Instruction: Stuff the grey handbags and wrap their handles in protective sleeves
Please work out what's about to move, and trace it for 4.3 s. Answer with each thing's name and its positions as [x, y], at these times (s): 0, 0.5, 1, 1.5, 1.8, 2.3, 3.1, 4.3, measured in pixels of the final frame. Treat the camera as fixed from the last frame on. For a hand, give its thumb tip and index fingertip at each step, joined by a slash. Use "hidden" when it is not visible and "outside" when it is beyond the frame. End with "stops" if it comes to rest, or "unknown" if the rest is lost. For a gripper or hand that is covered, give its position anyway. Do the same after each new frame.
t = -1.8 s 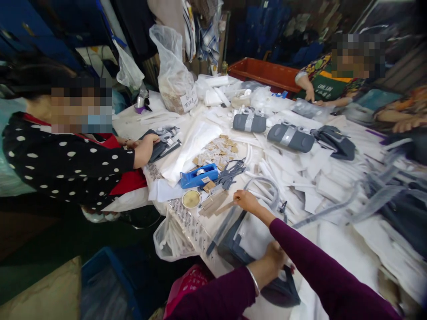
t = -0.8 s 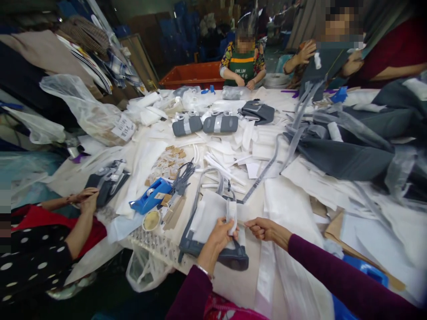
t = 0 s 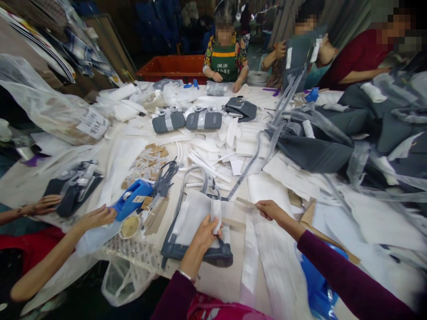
grey handbag with straps: [198, 229] [197, 229] [195, 232] [192, 233] [192, 235] [192, 235] [191, 235] [197, 230]
brown paper strip: [232, 223] [226, 222] [222, 216] [214, 218] [213, 219] [208, 219] hidden hidden
white protective wrap: [216, 213] [216, 214] [214, 214] [212, 214] [214, 223] [210, 222] [210, 225] [221, 214]
right hand: [254, 206]/[255, 214] [226, 220]/[229, 224] [226, 223]/[224, 220] [217, 214]/[214, 219] [216, 215]/[213, 220] [213, 216]/[206, 216] [210, 219]/[212, 222] [360, 295]/[353, 290]

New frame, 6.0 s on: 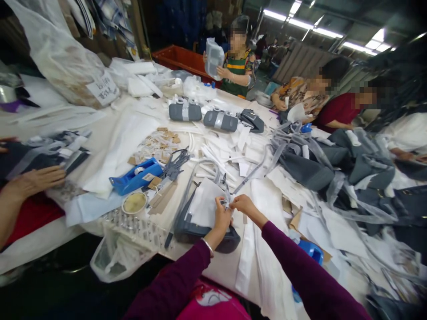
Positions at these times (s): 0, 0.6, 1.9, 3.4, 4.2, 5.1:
grey handbag with straps: [206, 213] [206, 214] [209, 212] [211, 213] [213, 209] [218, 217]
left hand: [235, 205]/[225, 201] [236, 205]/[227, 203] [233, 206]/[231, 204] [186, 184]/[184, 182] [184, 131]/[180, 128] [180, 136]/[180, 135]
right hand: [232, 206]/[234, 209] [229, 204]/[236, 207] [235, 204]/[235, 199] [241, 200]/[240, 196] [219, 169]/[217, 168] [224, 168]/[223, 169]

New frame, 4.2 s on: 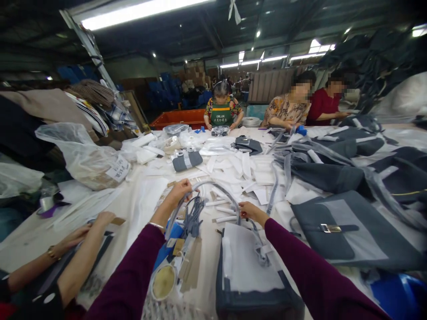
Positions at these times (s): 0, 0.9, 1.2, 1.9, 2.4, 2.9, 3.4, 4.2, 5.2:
grey handbag with straps: [252, 271] [262, 283] [270, 313] [283, 319] outside [279, 313] [269, 303] [265, 300] [265, 286]
left hand: [194, 191]/[190, 189] [193, 203]/[193, 200] [209, 241]/[206, 232] outside/[253, 307] [253, 294]/[259, 300] [242, 272]/[244, 265] [242, 264]/[242, 258] [241, 259]/[241, 250] [248, 242]/[246, 232]
right hand: [238, 210]/[237, 209] [243, 207]/[242, 208] [241, 220]/[238, 222] [247, 270]/[248, 258] [240, 257]/[236, 263] [246, 312]/[241, 305] [262, 286]/[255, 295] [247, 255]/[238, 250] [245, 257]/[245, 255]

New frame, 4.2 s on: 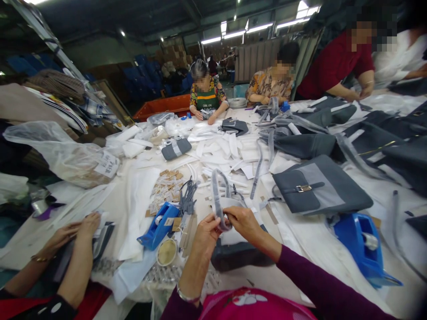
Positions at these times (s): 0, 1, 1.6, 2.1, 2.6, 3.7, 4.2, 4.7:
grey handbag with straps: [240, 242] [242, 234] [242, 232] [242, 228] [240, 223] [238, 223] [234, 222] [233, 224]
left hand: [221, 218]/[223, 212] [228, 205]/[228, 199] [225, 201]/[230, 202] [227, 201]/[229, 200] [226, 196]/[233, 199] [227, 197]/[232, 202] [228, 200]/[229, 204] [228, 201]/[225, 203]
right hand: [229, 216]/[222, 213] [228, 218]/[228, 217] [228, 216]/[229, 219] [227, 217]/[227, 216] [229, 214]/[229, 216] [230, 217]/[229, 216] [229, 221]/[229, 219] [227, 214]/[228, 215]

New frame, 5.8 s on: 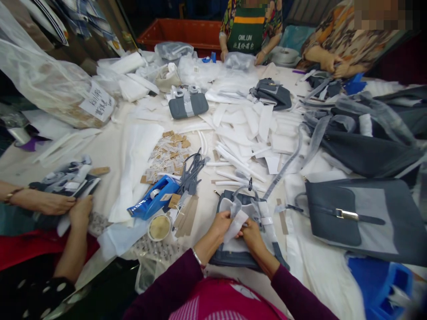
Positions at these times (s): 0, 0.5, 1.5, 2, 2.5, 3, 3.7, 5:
brown paper strip: [282, 218] [282, 218] [282, 218] [282, 217] [261, 224] [240, 225] [234, 226] [225, 219]
white protective wrap: [235, 226] [237, 227] [234, 215] [234, 216] [229, 216] [229, 217] [229, 217] [224, 225]
left hand: [243, 216]/[242, 216] [238, 217]/[241, 217] [237, 221]/[235, 223] [239, 222]/[236, 223] [232, 222]/[231, 221] [229, 221]/[222, 219] [230, 223]/[229, 222] [231, 219]/[232, 218]
right hand: [239, 226]/[237, 224] [239, 222]/[240, 221] [295, 221]/[291, 217] [296, 229]/[292, 224] [265, 228]/[263, 234] [244, 228]/[247, 233] [237, 225]/[237, 227] [227, 215]/[225, 216]

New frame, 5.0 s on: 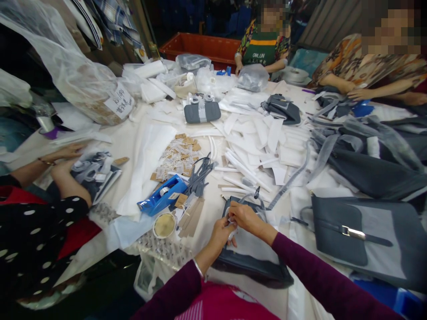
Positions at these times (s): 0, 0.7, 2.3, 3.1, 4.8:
grey handbag with straps: [252, 244] [251, 242] hidden [261, 256] [249, 247]
white protective wrap: [230, 228] [230, 231] hidden [246, 226] [239, 221]
piece of clear tape: hidden hidden outside outside [237, 225]
right hand: [233, 218]/[232, 219] [231, 221]/[228, 222] outside outside unknown

